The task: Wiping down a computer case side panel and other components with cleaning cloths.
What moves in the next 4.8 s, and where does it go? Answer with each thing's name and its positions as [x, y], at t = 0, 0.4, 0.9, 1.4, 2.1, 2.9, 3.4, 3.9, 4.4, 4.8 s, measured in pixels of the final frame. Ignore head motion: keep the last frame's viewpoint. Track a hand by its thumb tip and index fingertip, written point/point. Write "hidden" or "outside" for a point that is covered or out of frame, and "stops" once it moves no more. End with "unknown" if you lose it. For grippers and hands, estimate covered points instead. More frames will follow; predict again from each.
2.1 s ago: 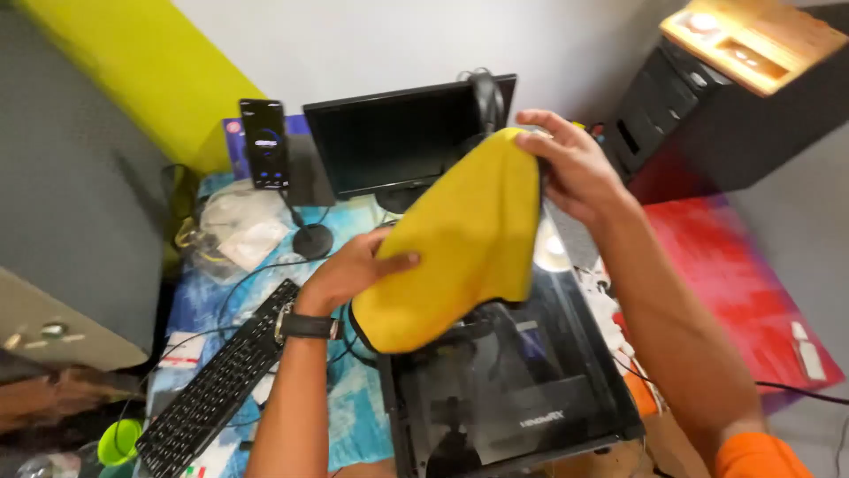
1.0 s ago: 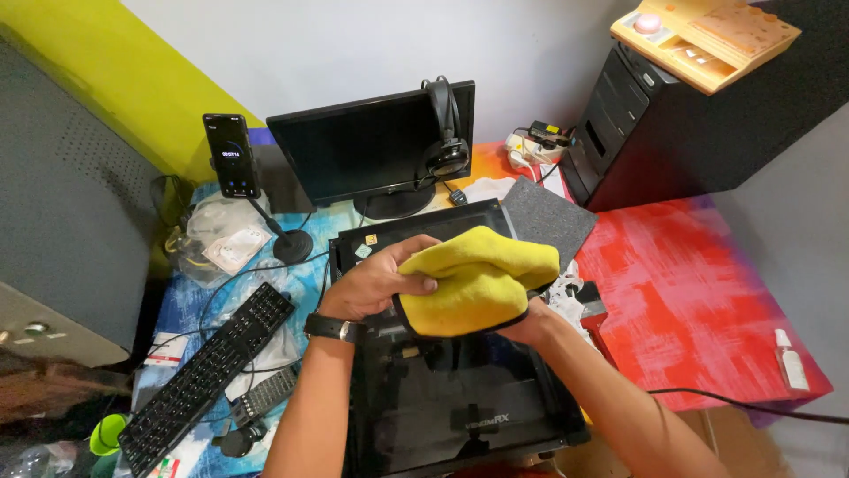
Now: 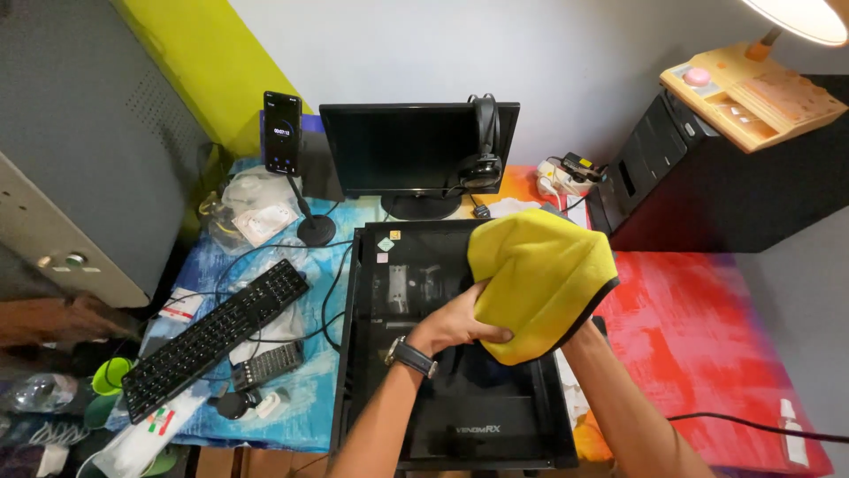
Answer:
yellow and grey microfiber cloth: [541, 281] [624, 282] [500, 324] [408, 337] [463, 331] [439, 313] [550, 320] [431, 353] [421, 408] [503, 385]
glass computer case side panel: [458, 343] [458, 343] [429, 344] [442, 347] [492, 338] [487, 339] [483, 343] [480, 339] stops
left hand: [526, 340]/[511, 280] [431, 275]/[423, 266] [361, 276]/[355, 267] [344, 285]/[349, 269] [396, 303]/[395, 295] [394, 306]/[398, 300] [385, 306]/[387, 298] [383, 311]/[392, 297] [380, 304]/[381, 295] [380, 303]/[380, 295]
right hand: [533, 344]/[533, 319] [483, 342]/[492, 309] [456, 343]/[470, 309] [357, 366]/[354, 340] [419, 348]/[417, 319] [388, 327]/[396, 314] [523, 311]/[537, 289] [381, 373]/[383, 352] [371, 466]/[377, 458] [460, 407]/[463, 381]

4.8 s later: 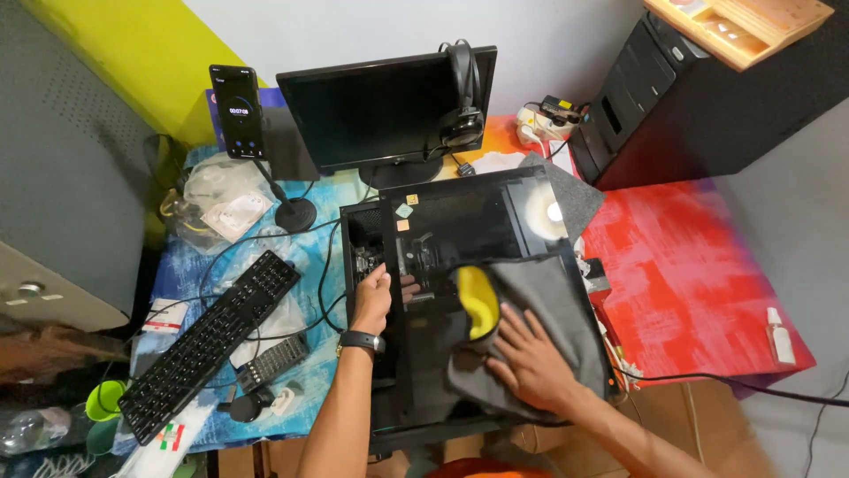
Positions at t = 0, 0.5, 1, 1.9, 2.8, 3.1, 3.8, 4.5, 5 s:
yellow and grey microfiber cloth: [528, 335] [543, 310] [459, 343] [534, 327] [487, 366] [569, 331] [514, 246] [534, 276] [526, 214]
left hand: [386, 274]/[382, 266] [382, 274]/[408, 270] [384, 273]/[396, 278] [383, 272]/[403, 277] stops
right hand: [489, 363]/[487, 337] [501, 305]/[520, 279] [424, 391]/[407, 376] [478, 346]/[492, 330] [448, 426]/[444, 399] [529, 348]/[540, 315] [467, 246]/[488, 221] [489, 301]/[489, 266] [502, 201]/[514, 179]

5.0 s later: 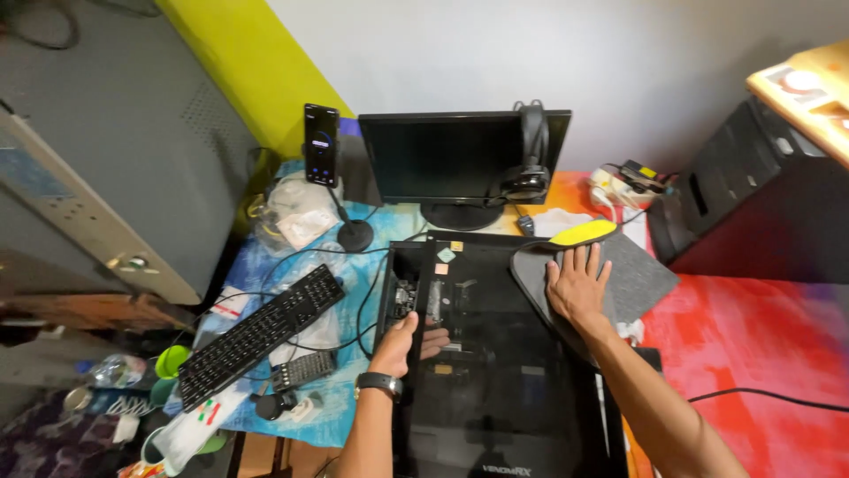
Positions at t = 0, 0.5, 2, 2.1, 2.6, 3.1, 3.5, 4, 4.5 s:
yellow and grey microfiber cloth: [573, 281] [472, 268] [472, 299] [481, 287] [572, 280] [556, 283] [495, 278] [496, 275] [512, 274]
left hand: [412, 311]/[431, 319] [420, 317]/[424, 318] [413, 308]/[426, 312] [416, 313]/[424, 307] [414, 316]/[428, 314] [414, 303]/[424, 297] [417, 307]/[422, 301] [414, 302]/[421, 295] [412, 301]/[418, 295]
right hand: [549, 264]/[568, 243] [426, 257]/[432, 237] [420, 301]/[428, 277] [430, 288]/[433, 268] [531, 278]/[536, 246] [506, 282]/[516, 248] [443, 280]/[444, 247] [457, 295]/[449, 253] [463, 269]/[473, 239]

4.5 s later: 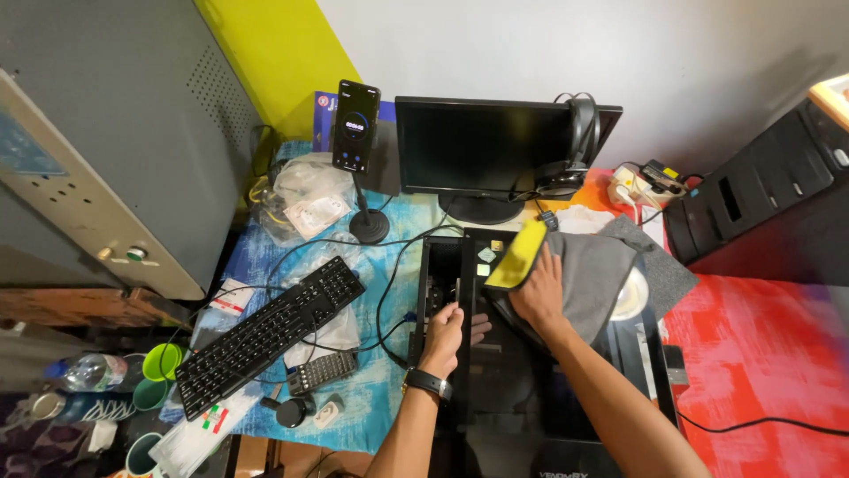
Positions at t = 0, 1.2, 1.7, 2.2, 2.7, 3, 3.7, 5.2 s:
yellow and grey microfiber cloth: [564, 281] [537, 322] [535, 322] [566, 335] [581, 287] [532, 272] [632, 301] [638, 282]
left hand: [458, 308]/[460, 301] [461, 317]/[462, 303] [459, 321]/[459, 305] [463, 308]/[465, 294] [462, 304]/[462, 289] [458, 311]/[453, 304] [469, 306]/[471, 286] [463, 303]/[462, 289]
right hand: [511, 275]/[521, 243] [488, 286]/[486, 256] [489, 290]/[487, 267] [511, 332]/[513, 305] [528, 257]/[536, 234] [472, 249]/[475, 223] [634, 266]/[647, 245] [624, 254]/[630, 230]

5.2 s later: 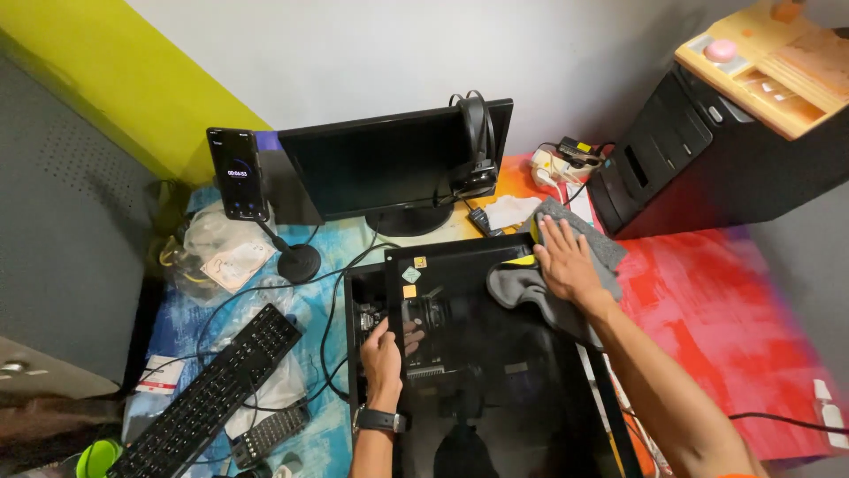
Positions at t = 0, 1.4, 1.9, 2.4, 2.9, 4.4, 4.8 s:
yellow and grey microfiber cloth: [557, 272] [455, 292] [534, 290] [472, 362] [432, 341] [548, 381] [528, 367]
glass computer case side panel: [501, 361] [487, 357] [494, 361] [502, 363] [493, 367] [527, 379] [504, 376]
left hand: [387, 334]/[386, 318] [385, 339]/[384, 304] [383, 341]/[378, 313] [396, 330]/[392, 304] [355, 319]/[366, 316] [483, 391]/[451, 336] [391, 350]/[385, 338]
right hand: [538, 248]/[541, 221] [382, 268]/[373, 252] [494, 261]/[490, 236] [421, 342]/[417, 309] [368, 310]/[370, 285] [513, 383]/[504, 366] [453, 368]/[461, 327]

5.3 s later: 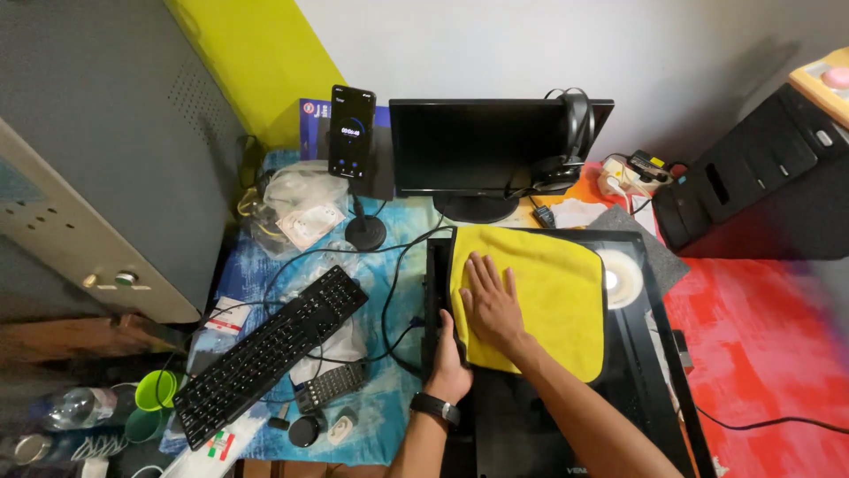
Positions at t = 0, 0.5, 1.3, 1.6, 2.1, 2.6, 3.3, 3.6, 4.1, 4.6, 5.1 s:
yellow and grey microfiber cloth: [528, 300] [525, 314] [588, 455] [678, 454] [645, 433] [562, 448] [690, 430] [686, 450] [611, 327] [601, 282] [605, 328]
glass computer case side panel: [564, 352] [565, 353] [589, 371] [580, 354] [573, 353] [573, 344] [568, 351] [574, 351] stops
left hand: [443, 309]/[475, 304] [417, 313]/[467, 297] [467, 319]/[489, 314] [482, 328]/[464, 314] [472, 323]/[469, 303] [472, 324]/[465, 311] [473, 325]/[466, 305] [475, 327]/[468, 308] [475, 326]/[464, 312] [464, 335]/[459, 324] [474, 332]/[468, 321]
right hand: [460, 291]/[467, 259] [467, 312]/[470, 277] outside/[504, 446] [602, 469]/[598, 424] [571, 427]/[580, 384] [479, 466]/[475, 427] [679, 399]/[686, 366] [634, 439]/[639, 396] [546, 312]/[549, 280] [543, 242]/[552, 221] [531, 333]/[527, 296]

